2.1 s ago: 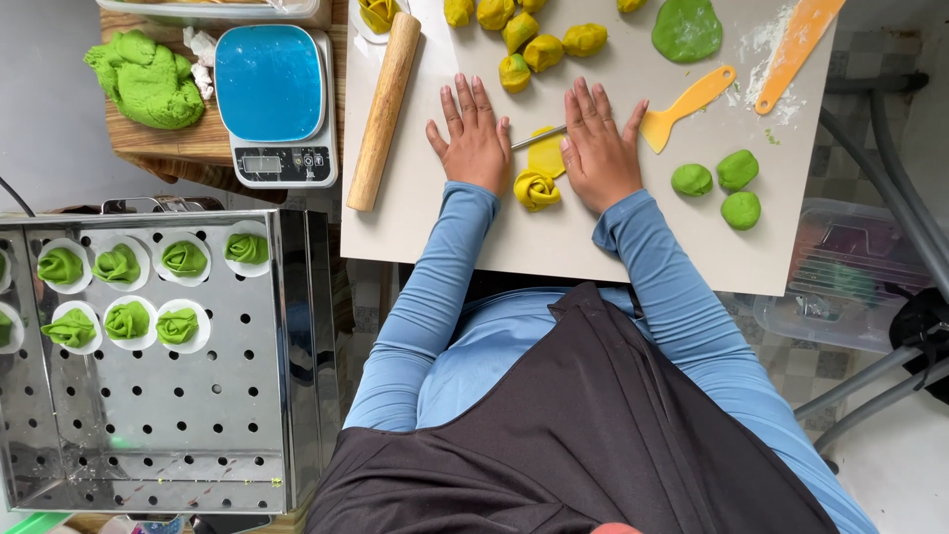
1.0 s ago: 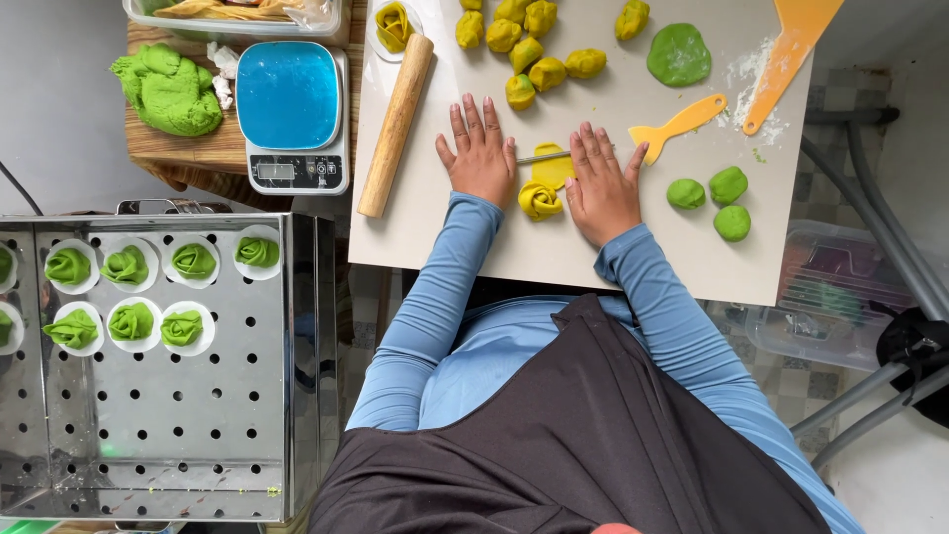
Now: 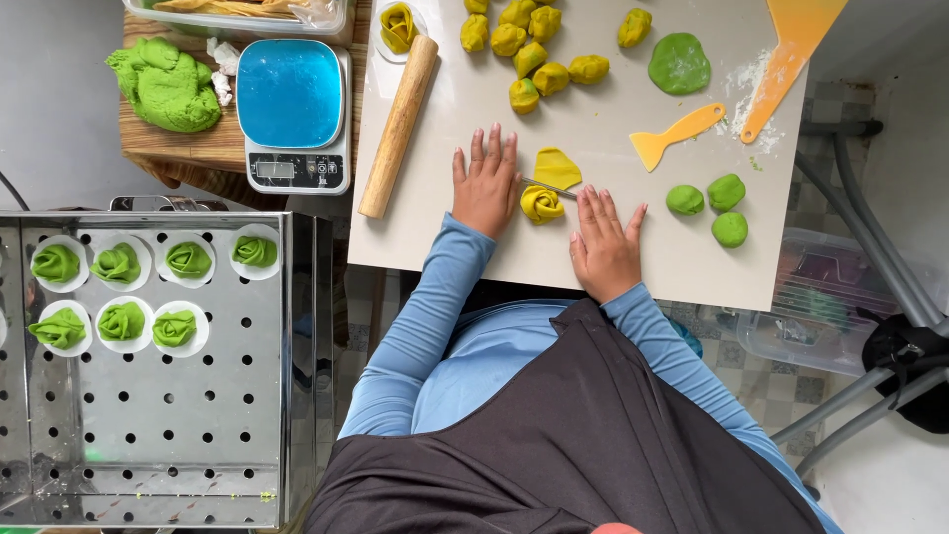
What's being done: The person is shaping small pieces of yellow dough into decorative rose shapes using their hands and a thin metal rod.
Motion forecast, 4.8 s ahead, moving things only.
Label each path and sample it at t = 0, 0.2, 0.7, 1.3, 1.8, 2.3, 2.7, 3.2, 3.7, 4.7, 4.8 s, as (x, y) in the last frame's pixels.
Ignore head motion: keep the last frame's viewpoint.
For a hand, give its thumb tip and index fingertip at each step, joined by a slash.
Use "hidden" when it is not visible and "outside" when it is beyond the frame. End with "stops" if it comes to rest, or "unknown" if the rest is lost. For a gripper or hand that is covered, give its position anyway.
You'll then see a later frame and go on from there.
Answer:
thin metal rod: (549, 188) (547, 184) (548, 172) (550, 149) (548, 121) stops
left hand: (518, 174)/(514, 135) (515, 194)/(524, 161) (523, 177)/(516, 134) (521, 146)/(502, 113) (522, 156)/(517, 150) (520, 155)/(522, 144) (543, 156)/(544, 153) (540, 153)/(540, 154) (536, 158)/(535, 159) (532, 172)/(530, 173) (531, 172)/(530, 176)
right hand: (573, 233)/(578, 193) (576, 231)/(577, 191) (575, 202)/(581, 160) (576, 145)/(580, 109) (566, 160)/(574, 150) (554, 148)/(556, 147) (554, 145)/(561, 151) (562, 158)/(569, 151) (560, 181)/(562, 162) (553, 193)/(550, 186) (555, 194)/(550, 187)

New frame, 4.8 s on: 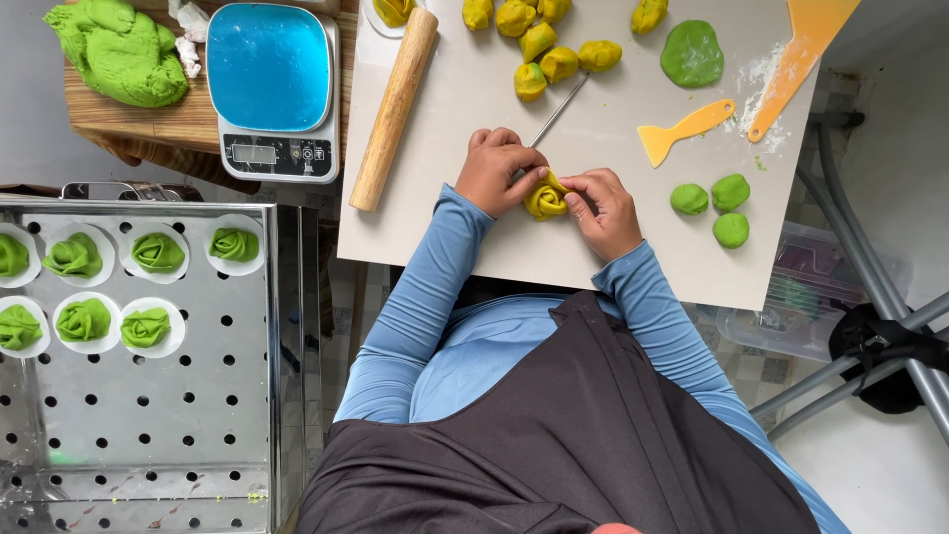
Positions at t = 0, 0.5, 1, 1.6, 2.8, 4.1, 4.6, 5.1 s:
right hand: (569, 193)/(564, 185) (570, 194)/(568, 188) (569, 191)/(568, 186) (571, 180)/(568, 179) (571, 182)/(572, 182) (570, 191)/(579, 199) (574, 193)/(577, 194) (572, 207)/(578, 202)

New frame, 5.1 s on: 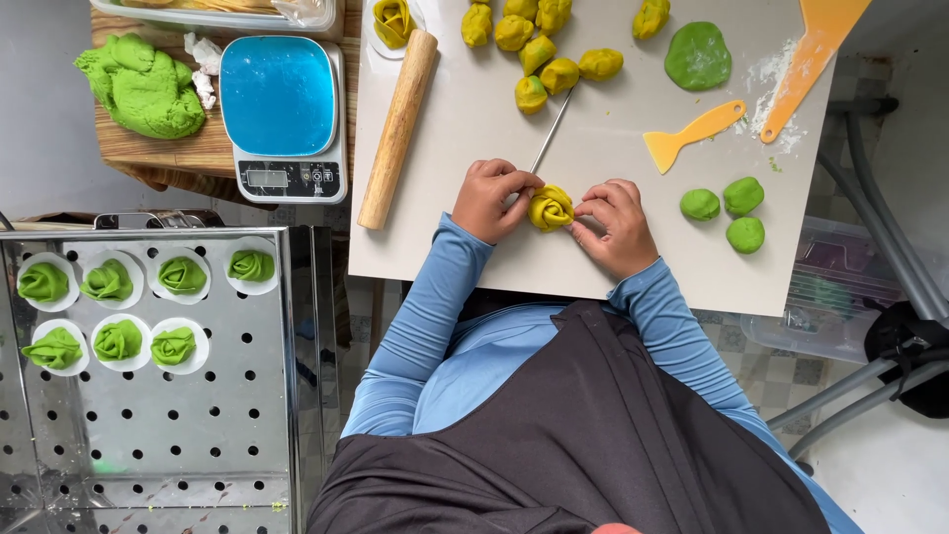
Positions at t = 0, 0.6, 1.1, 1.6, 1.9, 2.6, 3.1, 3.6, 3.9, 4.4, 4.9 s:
left hand: (529, 190)/(537, 186) (530, 191)/(541, 180) (526, 202)/(547, 166) (544, 201)/(540, 194) (547, 193)/(537, 191) (546, 196)/(539, 176) (560, 231)/(553, 182) (566, 239)/(559, 180) (567, 242)/(557, 183) (558, 220)/(545, 165) (551, 216)/(544, 168)
right hand: (572, 221)/(578, 216) (574, 216)/(577, 217) (588, 218)/(582, 213) (591, 219)/(583, 218) (591, 216)/(584, 215) (595, 208)/(583, 200) (591, 207)/(579, 190) (587, 210)/(576, 190) (590, 207)/(577, 190) outside outside

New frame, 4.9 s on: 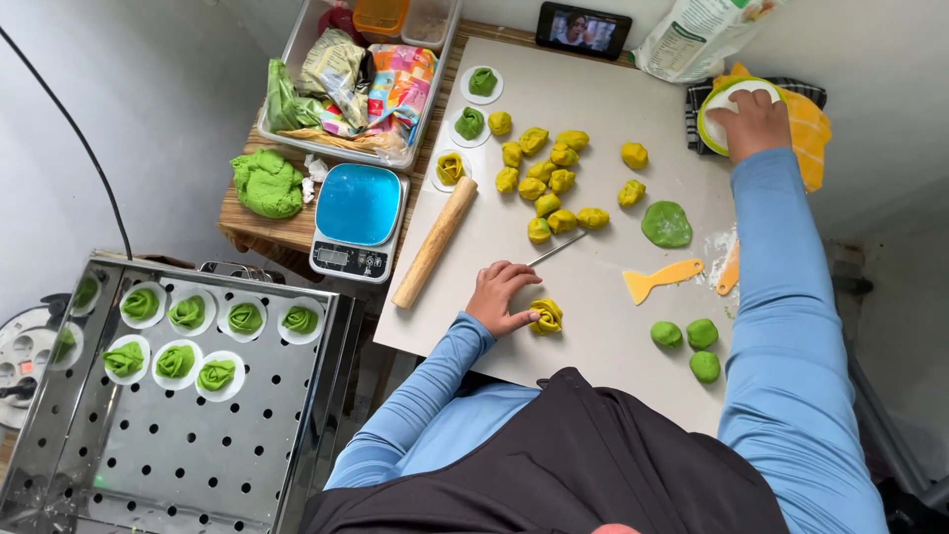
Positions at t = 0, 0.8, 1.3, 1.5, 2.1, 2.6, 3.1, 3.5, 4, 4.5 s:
round white paper liner: hidden hidden hidden hidden (735, 113) (735, 116) (737, 116) (689, 162) (584, 289) (574, 286)
left hand: (539, 315)/(540, 282) (537, 315)/(538, 283) (538, 313)/(539, 283) (538, 313)/(539, 283) (537, 311)/(538, 281) (537, 310)/(538, 280) (536, 310)/(537, 281) (537, 313)/(538, 282) (536, 312)/(532, 289) (545, 351)/(537, 304)
right hand: (743, 132)/(710, 112) (744, 127)/(730, 115) (743, 135)/(721, 119) (739, 137)/(721, 125) (730, 128)/(755, 107) (739, 123)/(764, 101) (754, 112)/(762, 109) (711, 164)/(715, 163) (590, 290)/(602, 271) (657, 290)/(652, 273)

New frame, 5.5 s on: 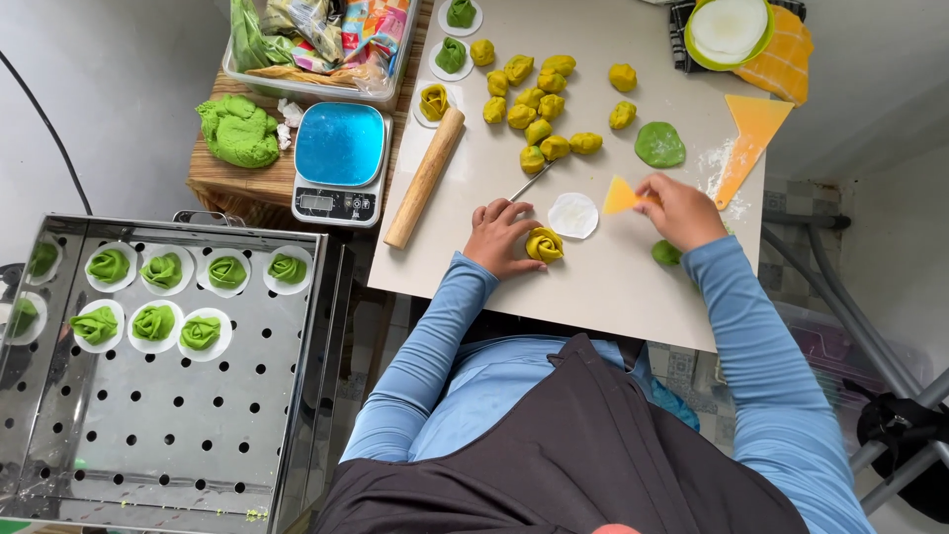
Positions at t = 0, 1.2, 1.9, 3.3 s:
yellow dough rose: (544, 245) (540, 239) (527, 231) (514, 221)
small orange plastic scraper: (641, 197) (564, 240) (555, 243) (559, 234)
left hand: (547, 267)/(540, 229) (547, 258)/(537, 220) (540, 248)/(529, 209) (536, 235)/(519, 199)
right hand: (636, 207)/(640, 194) (560, 247)/(562, 239) (551, 248)/(549, 232) (557, 241)/(555, 227)

